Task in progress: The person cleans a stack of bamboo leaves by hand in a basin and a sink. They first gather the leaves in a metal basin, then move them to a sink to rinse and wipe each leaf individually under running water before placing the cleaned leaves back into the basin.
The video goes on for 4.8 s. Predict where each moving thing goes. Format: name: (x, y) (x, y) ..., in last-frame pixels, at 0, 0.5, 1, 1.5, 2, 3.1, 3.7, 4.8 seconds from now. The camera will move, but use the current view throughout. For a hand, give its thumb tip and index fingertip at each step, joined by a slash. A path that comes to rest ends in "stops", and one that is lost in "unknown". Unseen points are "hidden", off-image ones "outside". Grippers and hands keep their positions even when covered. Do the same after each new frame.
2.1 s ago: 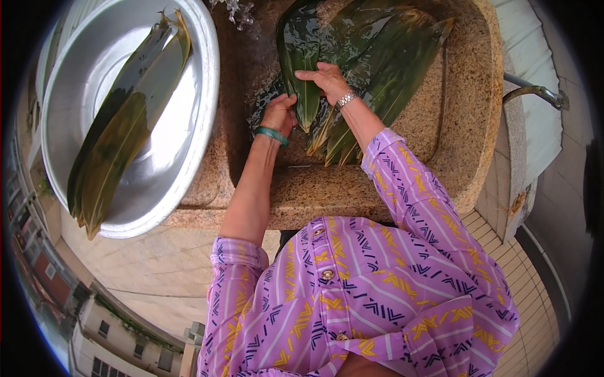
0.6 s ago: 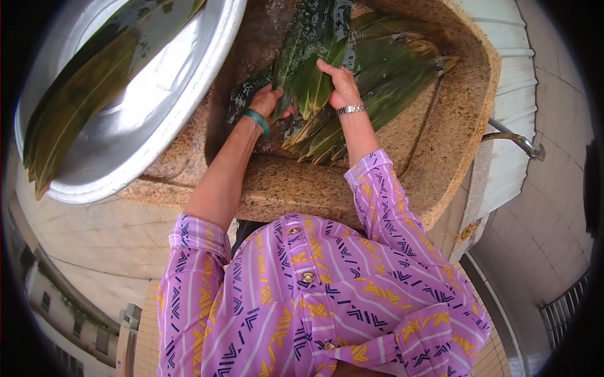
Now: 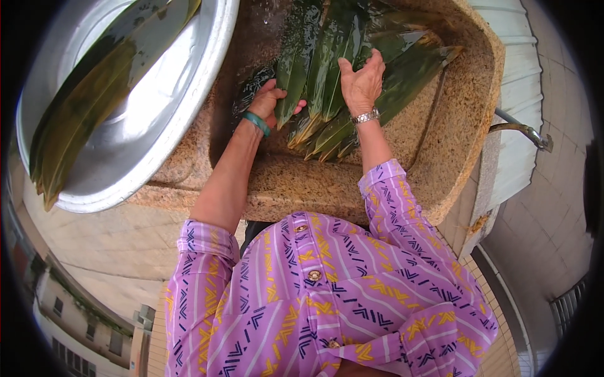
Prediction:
small bunch of green bamboo leaves: (297, 58) (299, 70) (302, 62) (310, 70) (312, 76) (304, 92) (137, 73) (114, 96)
left hand: (285, 92)/(291, 82) (289, 94)/(301, 79) (291, 90)/(298, 83) (297, 88)/(302, 78) (302, 88)/(303, 81) (299, 107)/(291, 86) (118, 102)/(120, 75) (362, 190)/(366, 178)
right hand: (345, 58)/(371, 51) (298, 45)/(308, 20) (358, 46)/(379, 45) (308, 50)/(316, 44) (323, 56)/(336, 66) (339, 50)/(337, 69) (343, 64)/(338, 53) unknown

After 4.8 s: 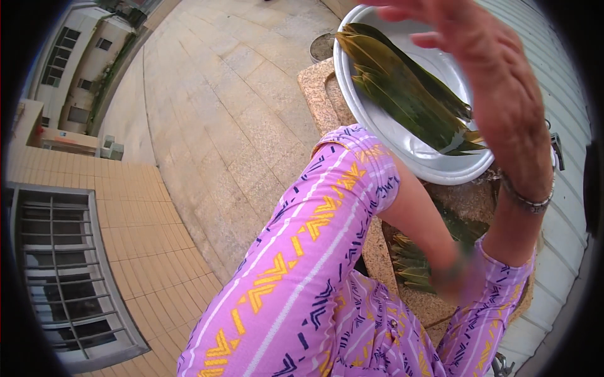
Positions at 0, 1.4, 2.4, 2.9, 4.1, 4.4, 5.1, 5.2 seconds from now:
glossy green bamboo leaf: hidden (446, 220) (443, 210) (438, 192) (454, 203) (432, 216) (448, 222) (448, 222)
left hand: (445, 288)/(451, 285) (431, 219)/(432, 200) (434, 223)/(432, 224) (426, 201)/(426, 201) (424, 203)/(419, 204) (427, 202)/(425, 198) (438, 227)/(438, 228) (439, 224)/(440, 227)
right hand: (446, 48)/(393, 14) (453, 226)/(450, 232) (447, 217)/(446, 224) (482, 250)/(478, 250) (435, 206)/(453, 199) (450, 215)/(463, 207) (457, 241)/(448, 249) (456, 240)/(448, 246)

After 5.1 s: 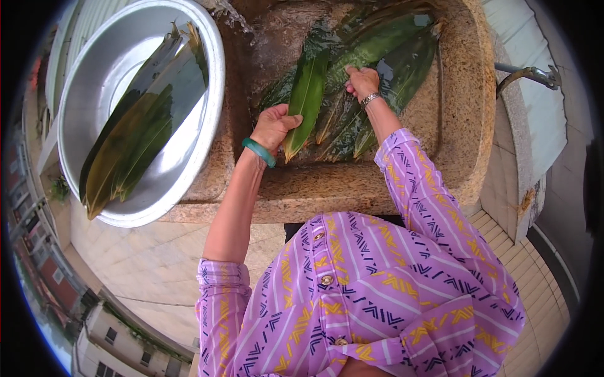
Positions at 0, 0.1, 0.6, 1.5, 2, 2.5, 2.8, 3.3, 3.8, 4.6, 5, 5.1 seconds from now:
glossy green bamboo leaf: (309, 87) (304, 91) (171, 132) (171, 106) (155, 124) (153, 131) (150, 111) stops
stack of olive-brown bamboo leaves: (130, 121) (130, 121) (130, 121) (130, 121) (125, 124) (142, 129) stops
broad green bamboo leaf: hidden hidden hidden hidden hidden hidden (341, 76) (335, 87) (322, 75) (300, 83) (291, 65) (297, 67)
light green bamboo leaf: hidden hidden hidden hidden hidden hidden hidden hidden hidden (337, 92) (349, 91) (345, 89)
left hand: (300, 115)/(304, 112) (291, 120)/(298, 117) (132, 170)/(129, 165) (146, 149)/(142, 142) (117, 167)/(106, 145) (111, 158)/(89, 133) (249, 99)/(239, 81) (310, 117)/(306, 119) (287, 92)/(287, 94) (290, 104)/(285, 104) (281, 104)/(273, 81) (286, 107)/(274, 79)
right hand: (347, 68)/(353, 83) (346, 68)/(350, 81) (360, 75)/(364, 81) (361, 79)/(361, 76) (360, 81)/(359, 83) (350, 83)/(359, 87) (340, 71)/(352, 85) (346, 61)/(349, 64) (358, 30)/(354, 38) (354, 74)/(362, 82) (366, 64)/(374, 66) (359, 63)/(365, 64)

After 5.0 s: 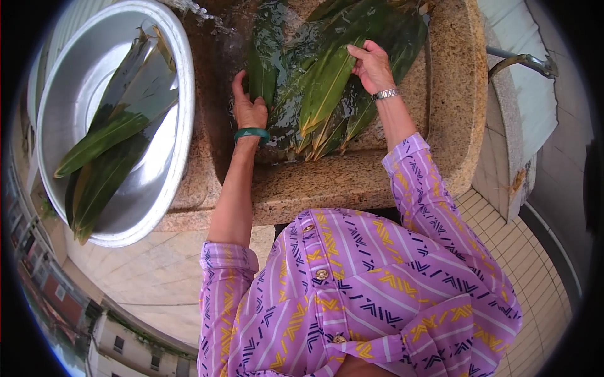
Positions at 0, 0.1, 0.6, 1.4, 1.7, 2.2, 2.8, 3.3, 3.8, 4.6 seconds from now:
broad green bamboo leaf: (265, 55) (272, 57) (279, 62) (290, 71) (281, 72) (289, 70) (288, 60) (289, 62) (294, 60) (283, 60)
light green bamboo leaf: (330, 77) (326, 76) (317, 76) (313, 77) hidden hidden hidden hidden hidden hidden
pointed green bamboo leaf: hidden hidden hidden hidden (352, 70) (323, 78) (315, 66) (299, 70) hidden hidden
long green bamboo leaf: hidden hidden hidden hidden hidden hidden hidden (350, 72) (302, 69) hidden
left hand: (258, 97)/(247, 74) (263, 100)/(248, 72) (293, 107)/(280, 96) (295, 96)/(296, 95) (278, 98)/(283, 95) (287, 94)/(295, 94) (285, 91)/(291, 94) (280, 90)/(288, 93) (288, 99)/(290, 97) (276, 83)/(274, 82)
right hand: (348, 48)/(356, 50) (339, 47)/(346, 48) (313, 46)/(326, 43) (314, 59)/(325, 60) (354, 55)/(364, 65) (319, 58)/(323, 58) (317, 64)/(320, 68) (356, 51)/(363, 60) (302, 59)/(319, 66) (302, 41)/(300, 19)

